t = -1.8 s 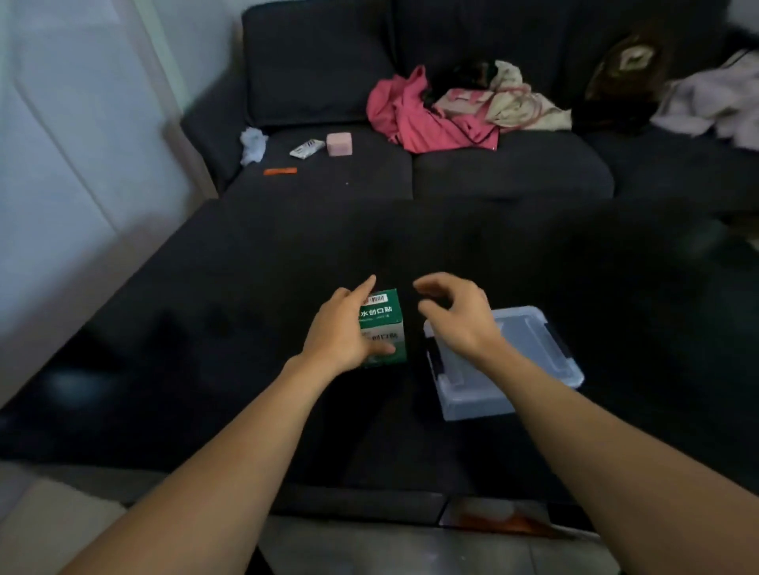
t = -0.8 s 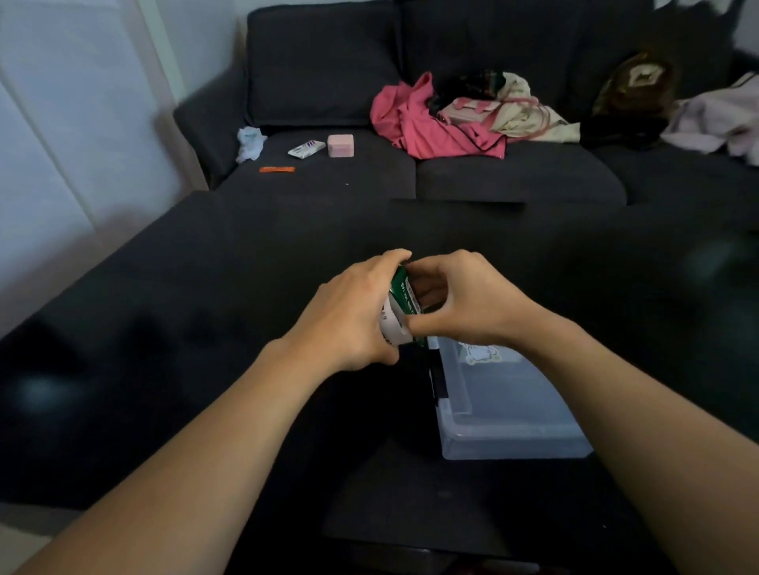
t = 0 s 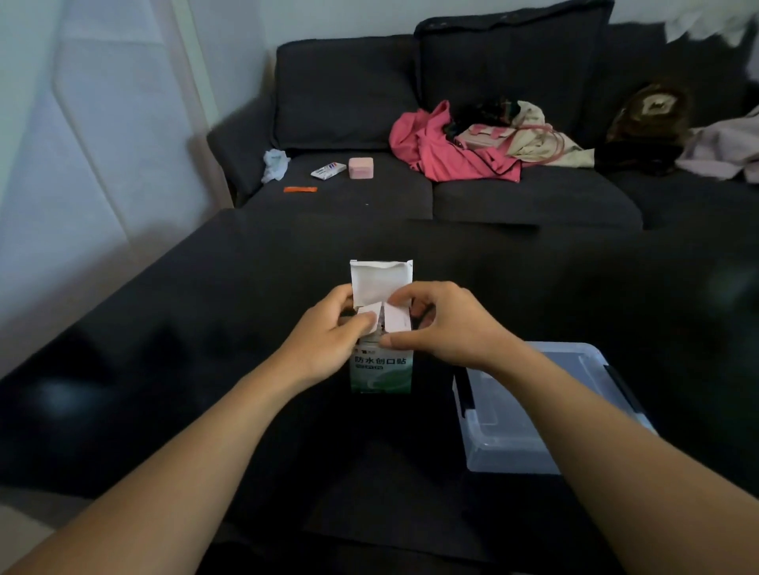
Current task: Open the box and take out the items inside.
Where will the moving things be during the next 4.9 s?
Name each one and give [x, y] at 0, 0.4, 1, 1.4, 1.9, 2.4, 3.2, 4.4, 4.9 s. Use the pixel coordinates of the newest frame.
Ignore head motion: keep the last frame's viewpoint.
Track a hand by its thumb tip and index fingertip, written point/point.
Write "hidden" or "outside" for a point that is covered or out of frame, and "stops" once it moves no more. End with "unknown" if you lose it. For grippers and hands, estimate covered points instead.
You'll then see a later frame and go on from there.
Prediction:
green and white bandage carton: [382, 350] [383, 345] [365, 320] [365, 320] [365, 320] [365, 320] [365, 320] [375, 346] [375, 346]
transparent storage box: [528, 429] [528, 429] [528, 429] [497, 384] [480, 371] [484, 363] [475, 362] stops
transparent lid with sticker: [548, 394] [548, 394] [548, 394] [504, 349] [485, 338] [500, 301] [601, 369] stops
left hand: [369, 314]/[372, 290] [378, 315]/[363, 286] [475, 328]/[436, 364] [437, 334]/[432, 351] [408, 328]/[406, 319] [430, 281]/[439, 318] [407, 274]/[408, 268] [356, 311]/[360, 320] [361, 313]/[358, 320]
right hand: [382, 340]/[390, 306] [431, 309]/[423, 279] [529, 332]/[564, 331] [573, 361]/[558, 336] [553, 323]/[549, 276] [496, 355]/[480, 281] [488, 261]/[481, 249] [389, 320]/[383, 323] [381, 318]/[380, 323]

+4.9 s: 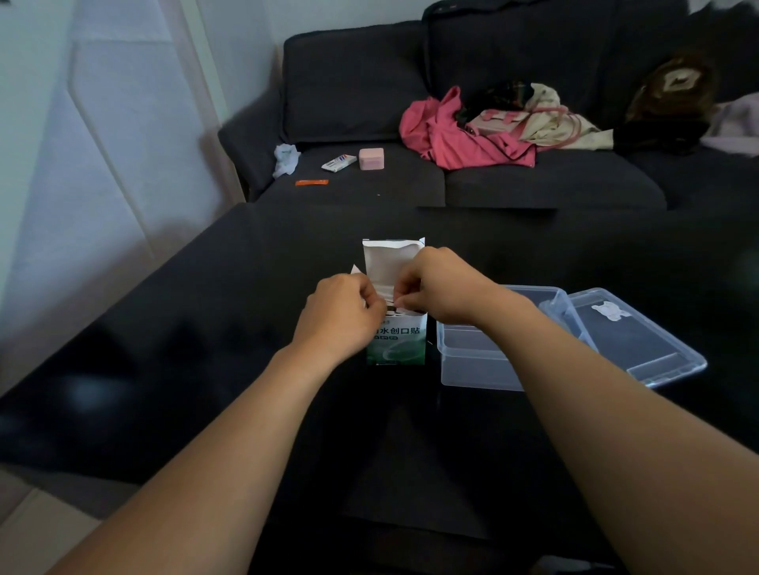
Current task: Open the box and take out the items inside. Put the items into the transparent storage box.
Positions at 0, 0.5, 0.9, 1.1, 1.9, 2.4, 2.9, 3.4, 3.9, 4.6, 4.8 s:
green and white bandage carton: [396, 327] [398, 328] [398, 327] [398, 327] [419, 274] stops
transparent storage box: [486, 349] [486, 349] [486, 349] [486, 349] [486, 349] [486, 349] [486, 349] [486, 349] [486, 349] [507, 356] [505, 356]
bunch of wrapped bandages: hidden hidden hidden hidden [399, 263] [446, 273] [455, 269] [453, 271] [454, 262] [470, 341] [458, 353]
left hand: [379, 298]/[376, 305] [382, 304]/[379, 300] [377, 305]/[379, 294] [384, 295]/[377, 293] [390, 250]/[386, 259] [422, 247]/[455, 269] [484, 280]/[480, 258] [472, 273]/[467, 262] [481, 278]/[447, 244] [464, 346]/[458, 326] [459, 357]/[457, 337]
right hand: [399, 302]/[398, 307] [398, 300]/[397, 303] [394, 305]/[392, 303] [392, 297]/[394, 302] [408, 232]/[409, 239] [458, 227]/[446, 222] [433, 221]/[424, 203] [447, 240]/[424, 246] [453, 271]/[446, 280] [471, 335]/[472, 337] [464, 347]/[476, 336]

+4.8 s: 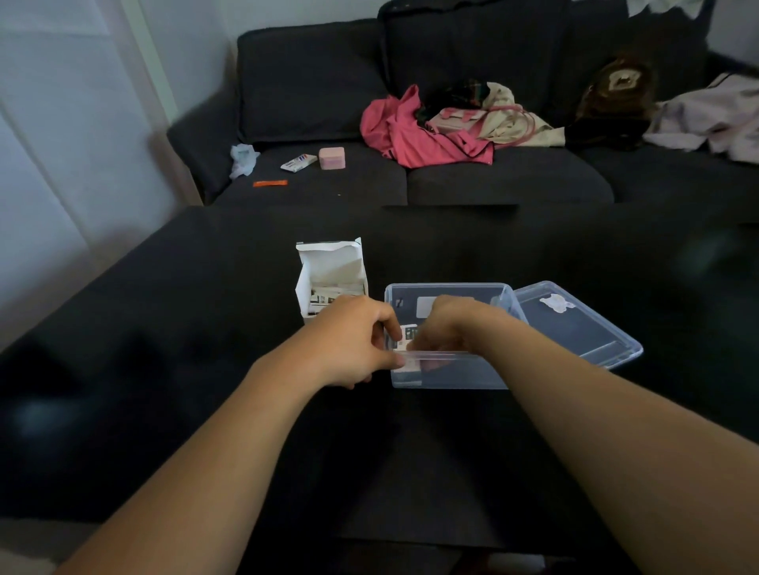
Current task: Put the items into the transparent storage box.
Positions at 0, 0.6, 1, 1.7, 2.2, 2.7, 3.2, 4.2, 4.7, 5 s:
green and white bandage carton: [331, 294] [331, 294] [331, 294] [331, 331] [330, 331] [332, 331] [327, 292] stops
bunch of wrapped bandages: hidden hidden hidden hidden hidden [336, 298] [340, 279] [380, 283] [376, 278] [381, 272]
left hand: [405, 359]/[402, 338] [412, 363]/[408, 318] [304, 288]/[290, 281] [307, 302]/[326, 296] [312, 304]/[338, 296] [321, 300]/[329, 281] [330, 264]/[324, 268] [360, 235]/[381, 238] [402, 285]/[401, 275] [392, 289]/[409, 293]
right hand: [414, 347]/[427, 335] [408, 338]/[420, 326] [315, 289]/[311, 289] [347, 303]/[339, 301] [348, 305]/[339, 304] [344, 286]/[344, 289] [347, 244]/[343, 247] [376, 259]/[364, 233] [340, 248]/[344, 246] [364, 249]/[361, 258]

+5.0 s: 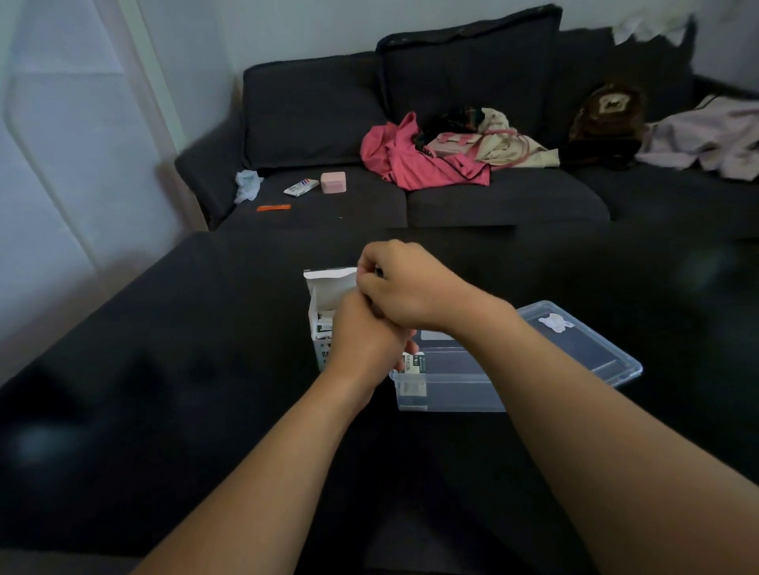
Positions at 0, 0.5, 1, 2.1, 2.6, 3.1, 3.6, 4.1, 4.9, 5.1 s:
green and white bandage carton: [325, 315] [325, 315] [325, 315] [325, 315] [325, 315] [325, 315] [325, 315] [339, 355] [344, 354] [345, 353]
bunch of wrapped bandages: [381, 298] [389, 290] [425, 300] [415, 378] [410, 371] [408, 370] [410, 379] stops
left hand: [392, 313]/[408, 317] [413, 317]/[386, 279] [427, 323]/[394, 294] [406, 356]/[402, 329] [408, 352]/[402, 327] [396, 341]/[399, 325] [321, 278]/[308, 275] [319, 320]/[327, 325] [335, 319]/[331, 319] [336, 321]/[331, 320]
right hand: [364, 275]/[361, 284] [386, 305]/[384, 307] [424, 305]/[424, 306] [407, 370]/[415, 361] [417, 381]/[421, 365] [424, 381]/[422, 367] [407, 309]/[404, 309] [356, 320]/[352, 319] [359, 327]/[354, 328] [354, 328]/[350, 327]

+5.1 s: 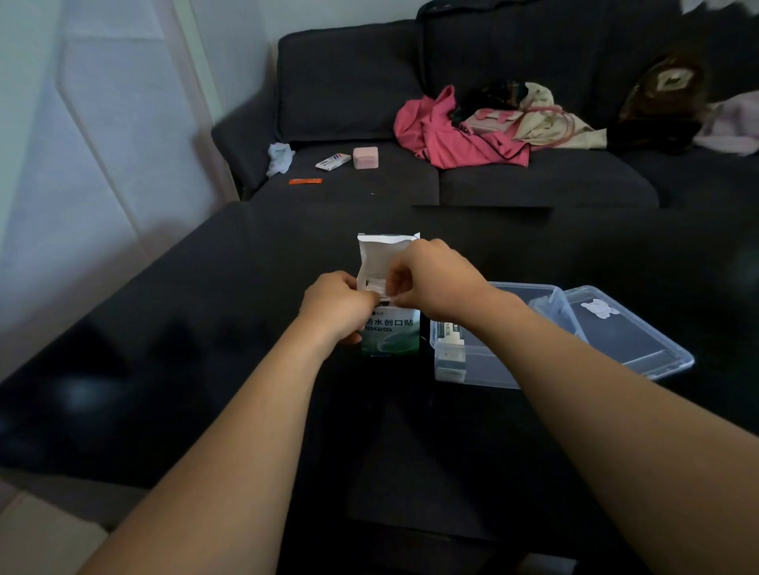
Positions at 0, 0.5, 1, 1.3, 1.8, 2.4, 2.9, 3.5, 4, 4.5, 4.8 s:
green and white bandage carton: [391, 320] [391, 321] [389, 320] [387, 290] stops
transparent storage box: [486, 352] [486, 352] [486, 352] [486, 352] [486, 352] [486, 352] [486, 352] [486, 352] [486, 352] [486, 352] [516, 343]
bunch of wrapped bandages: hidden hidden [391, 285] [405, 253] [432, 262] [449, 282] [452, 295] [441, 274] [454, 279] [483, 278] [494, 331]
left hand: [375, 291]/[370, 290] [362, 290]/[369, 294] [359, 235]/[361, 293] [372, 215]/[359, 221] [422, 245]/[437, 241] [472, 274]/[466, 268] [472, 302]/[460, 282] [454, 287]/[447, 312] [467, 304]/[450, 286] [482, 322]/[454, 279] [462, 358]/[456, 317]
right hand: [394, 299]/[391, 297] [396, 300]/[395, 303] [394, 267]/[399, 271] [423, 228]/[428, 231] [447, 253]/[439, 242] [446, 262]/[448, 250] [400, 254]/[426, 280] [414, 240]/[439, 271] [441, 279]/[435, 280] [486, 275]/[478, 279] [496, 326]/[491, 328]

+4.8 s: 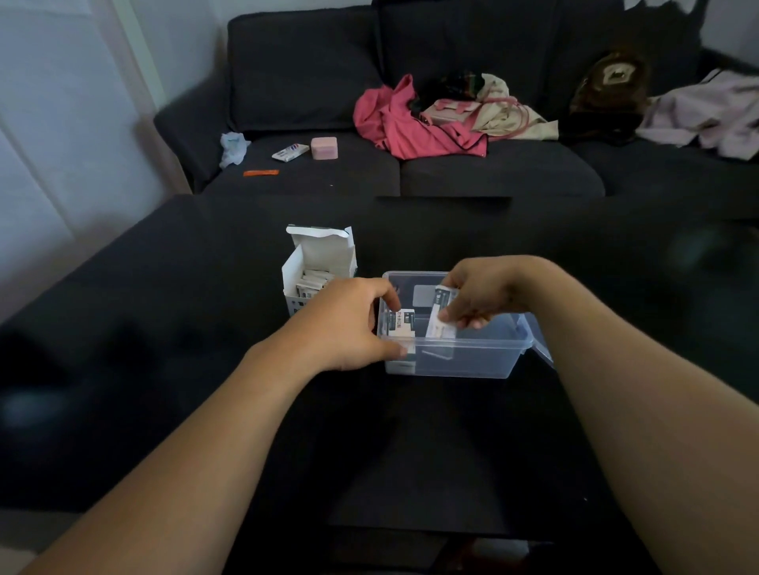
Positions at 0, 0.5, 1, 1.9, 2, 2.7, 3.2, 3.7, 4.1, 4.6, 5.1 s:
green and white bandage carton: [314, 281] [314, 281] [314, 281] [321, 313] [324, 315] [330, 316] [314, 259] stops
bunch of wrapped bandages: [441, 321] [430, 342] [423, 342] [426, 347] stops
bunch of wrapped bandages: hidden hidden hidden hidden hidden [329, 288] [349, 242] [384, 254] [384, 266] [387, 264] [377, 262]
left hand: [408, 350]/[402, 308] [411, 349]/[401, 320] [411, 353]/[401, 312] [296, 281]/[301, 290] [299, 284]/[305, 289] [301, 248]/[305, 289] [333, 226]/[324, 223] [365, 244]/[386, 236] [371, 249]/[397, 251] [385, 263]/[393, 246] [380, 260]/[396, 250]
right hand: [445, 316]/[441, 318] [434, 337]/[426, 319] [428, 333]/[426, 318] [334, 289]/[325, 284] [336, 289]/[328, 285] [332, 282]/[338, 284] [364, 207]/[367, 215] [400, 231]/[386, 208] [402, 243]/[397, 235] [419, 235]/[406, 231] [414, 251]/[398, 247]

